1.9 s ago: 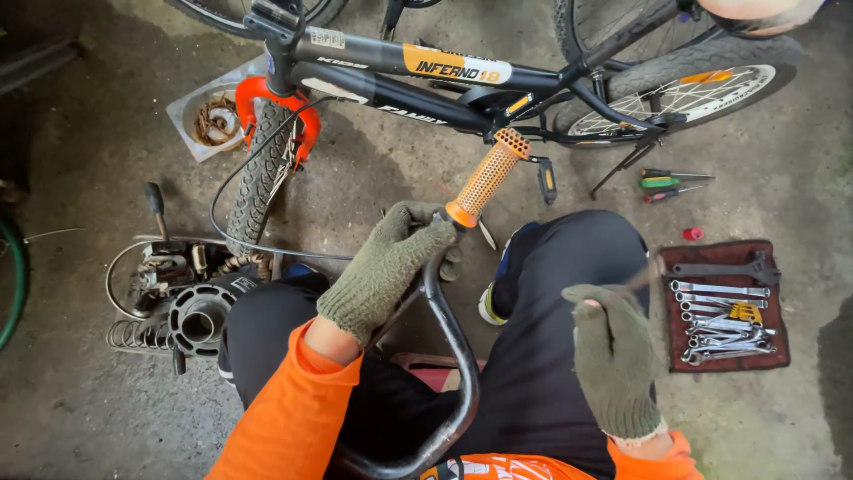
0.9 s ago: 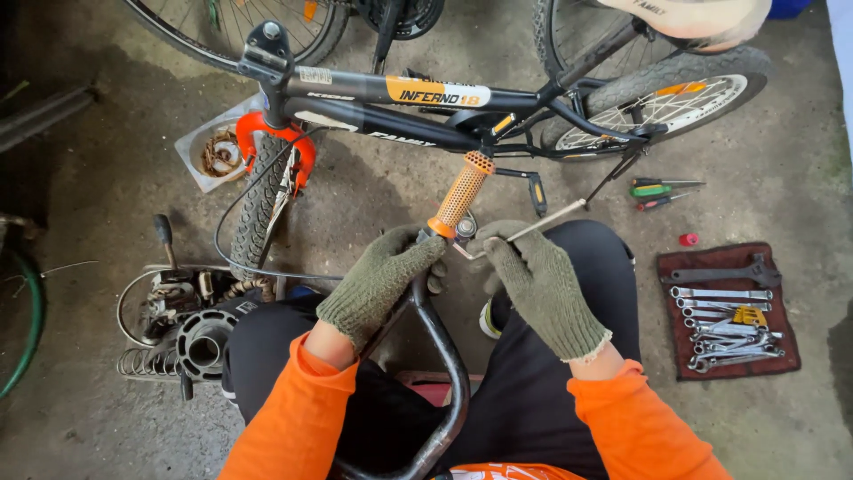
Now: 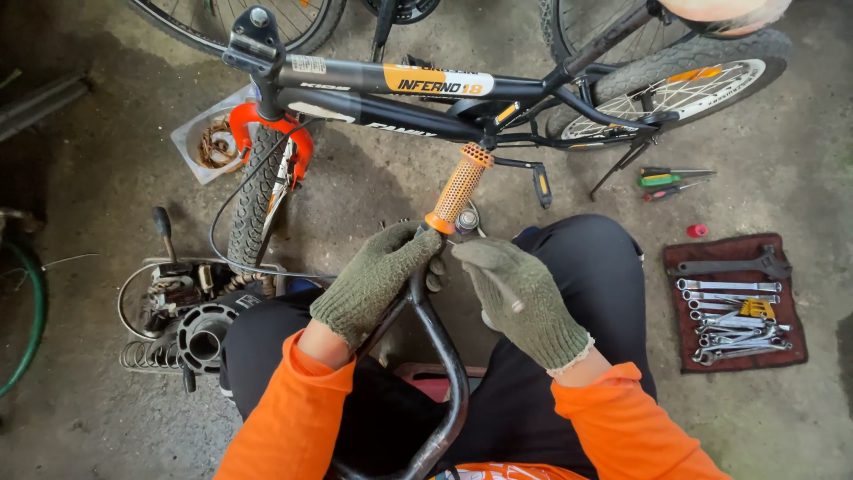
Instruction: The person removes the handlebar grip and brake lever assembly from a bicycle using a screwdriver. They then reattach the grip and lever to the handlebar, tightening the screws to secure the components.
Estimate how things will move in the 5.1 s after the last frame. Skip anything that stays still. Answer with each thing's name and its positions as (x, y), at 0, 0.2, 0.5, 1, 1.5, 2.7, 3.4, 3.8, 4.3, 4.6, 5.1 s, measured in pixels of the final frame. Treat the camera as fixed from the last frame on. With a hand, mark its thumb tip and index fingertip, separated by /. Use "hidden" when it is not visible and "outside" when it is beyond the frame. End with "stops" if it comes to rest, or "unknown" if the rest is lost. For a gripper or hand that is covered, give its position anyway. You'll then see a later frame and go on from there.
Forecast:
long silver hex key: (496, 280) (473, 305) (463, 317) (440, 323) (407, 313) (432, 322) (444, 263) (502, 182) (504, 213) (505, 249) (443, 299)
left hand: (435, 237)/(442, 237) (439, 238)/(443, 233) (437, 235)/(444, 235) (435, 227)/(444, 227) (435, 230)/(441, 225) (421, 230)/(443, 228) (431, 230)/(444, 231) (426, 225)/(444, 227) (433, 231)/(444, 227) (423, 225)/(439, 228) (421, 228)/(444, 237)
right hand: (466, 267)/(458, 252) (459, 277)/(438, 263) (455, 277)/(432, 265) (458, 288)/(430, 262) (443, 298)/(424, 266) (459, 266)/(451, 236) (451, 275)/(446, 254) (457, 244)/(464, 230) (477, 244)/(467, 244) (458, 262)/(466, 246) (446, 267)/(437, 250)

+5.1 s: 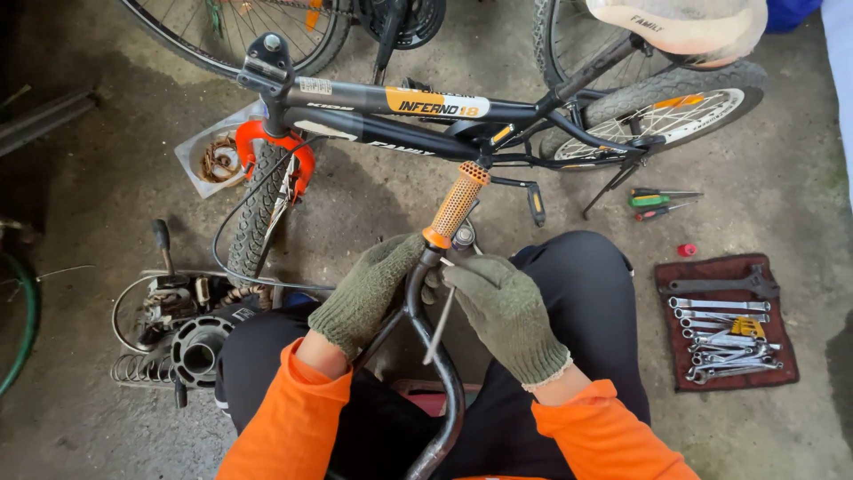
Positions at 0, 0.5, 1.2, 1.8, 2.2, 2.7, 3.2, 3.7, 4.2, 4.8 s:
long silver hex key: (443, 315) (478, 238) (514, 234) (517, 251) (440, 299) (499, 210) (504, 234) (495, 256) (416, 328) (499, 213)
left hand: (423, 245)/(445, 255) (434, 249)/(446, 247) (441, 254)/(454, 250) (428, 248)/(445, 246) (431, 248)/(444, 244) (430, 258)/(447, 253) (425, 249)/(444, 246) (424, 242)/(443, 244) (434, 248)/(442, 240) (434, 248)/(446, 242)
right hand: (446, 283)/(438, 267) (453, 275)/(459, 268) (462, 277)/(469, 271) (465, 279)/(471, 268) (453, 278)/(454, 270) (455, 266)/(461, 265) (468, 258)/(469, 267) (458, 279)/(461, 256) (453, 287)/(443, 260) (459, 250)/(458, 260)

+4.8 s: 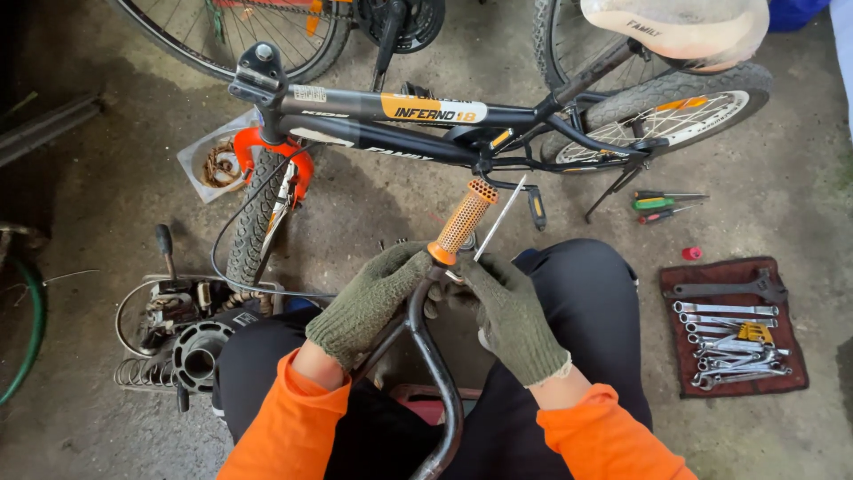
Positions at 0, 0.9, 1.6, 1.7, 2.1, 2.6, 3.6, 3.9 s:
long silver hex key: (497, 223) (476, 295) (484, 299) (490, 301) (489, 290) (480, 281) (470, 285) (466, 294)
left hand: (432, 258)/(445, 251) (412, 254)/(436, 252) (422, 258)/(440, 248) (423, 258)/(442, 250) (418, 256)/(439, 249) (413, 256)/(436, 254) (420, 250)/(435, 251) (421, 250)/(435, 250)
right hand: (457, 260)/(457, 269) (514, 340)/(506, 314) (518, 326)/(504, 306) (527, 311)/(497, 306) (525, 295)/(560, 249) (507, 294)/(505, 269) (497, 304)/(485, 289) (496, 322)/(478, 310)

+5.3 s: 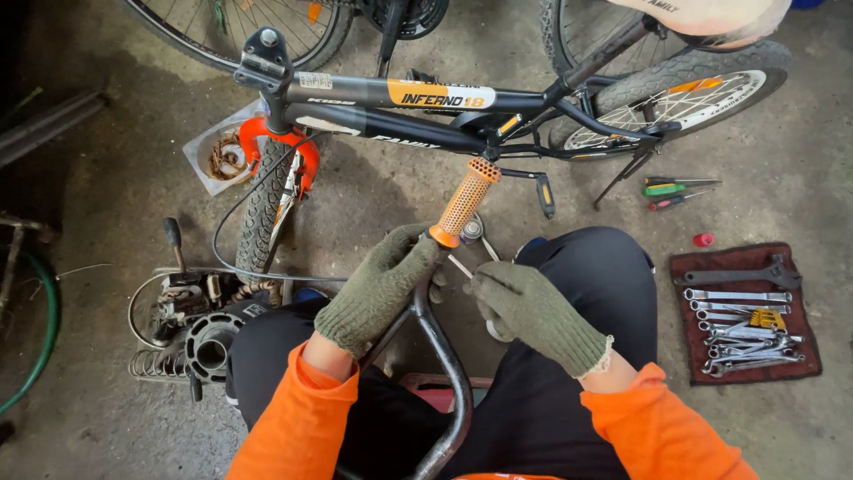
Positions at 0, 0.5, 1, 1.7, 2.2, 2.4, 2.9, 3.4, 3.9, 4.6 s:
long silver hex key: (464, 269) hidden hidden hidden hidden hidden hidden hidden hidden (572, 267)
left hand: (439, 241)/(448, 232) (459, 266)/(446, 238) (447, 255)/(432, 246) (452, 258)/(443, 251) (452, 258)/(443, 248) (455, 260)/(445, 251) (455, 260)/(444, 248) (452, 267)/(444, 245) (455, 271)/(445, 251) (438, 261)/(431, 242)
right hand: (481, 297)/(470, 287) (472, 285)/(477, 268) (473, 286)/(474, 271) (474, 283)/(474, 272) (470, 285)/(476, 267) (475, 281)/(472, 262) (465, 280)/(467, 260) (467, 274)/(464, 268) (475, 293)/(470, 272) (536, 268)/(540, 258)

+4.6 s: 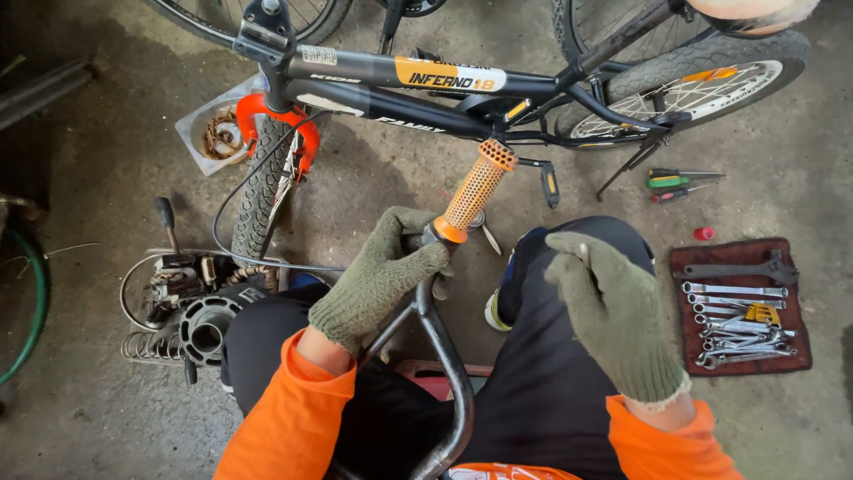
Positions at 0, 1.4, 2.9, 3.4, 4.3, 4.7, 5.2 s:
long silver hex key: (585, 256) (523, 243) (430, 323) (430, 320) (505, 215) (529, 278) (441, 338)
left hand: (446, 247)/(438, 227) (441, 232)/(441, 221) (440, 231)/(441, 223) (441, 230)/(443, 222) (438, 240)/(444, 230) (437, 238)/(443, 222) (435, 231)/(438, 221)
right hand: (547, 256)/(551, 245) (479, 252)/(481, 231) (467, 271)/(460, 248) (456, 275)/(456, 261) (482, 242)/(485, 246) (472, 269)/(473, 262) (468, 278)/(460, 254)

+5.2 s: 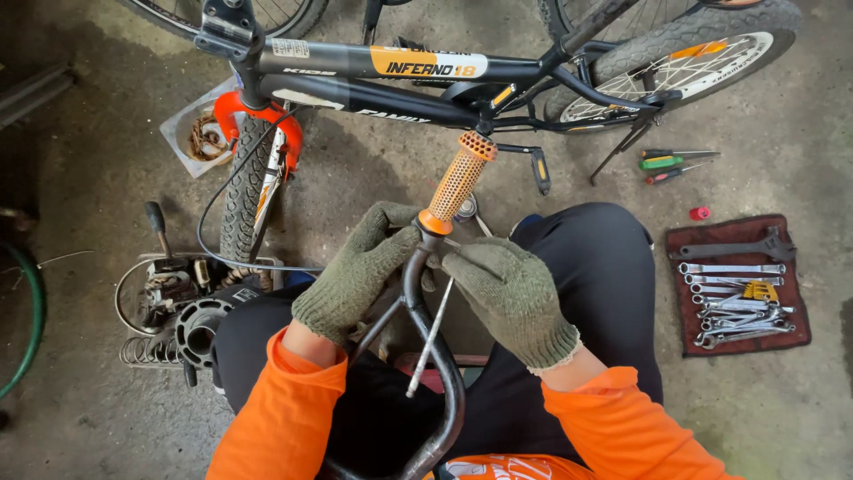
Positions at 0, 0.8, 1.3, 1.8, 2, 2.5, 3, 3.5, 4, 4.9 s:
black handlebar with orange grips: (437, 347) (442, 352) (441, 351) (442, 353) (441, 352) (439, 347) (434, 351) (437, 348) (449, 359) (411, 388)
long silver hex key: (432, 333) (497, 194) (507, 199) (522, 193) (519, 198) (457, 281) (504, 198) (498, 199) (516, 189) (554, 168)
dark grey brake lever assembly: hidden hidden hidden hidden hidden hidden hidden (473, 209) (442, 250) (458, 234)
left hand: (421, 226)/(426, 215) (425, 234)/(434, 224) (425, 230)/(432, 220) (430, 232)/(432, 226) (434, 236)/(438, 225) (429, 239)/(435, 221) (422, 246)/(432, 220) (428, 237)/(436, 225) (451, 292)/(452, 213) (430, 320)/(422, 281)
right hand: (457, 272)/(447, 248) (467, 234)/(474, 242) (463, 236)/(462, 246) (466, 248)/(469, 244) (466, 253)/(470, 243) (470, 270)/(470, 265) (461, 239)/(454, 219) (466, 236)/(456, 234) (485, 216)/(452, 232) (473, 248)/(479, 215)

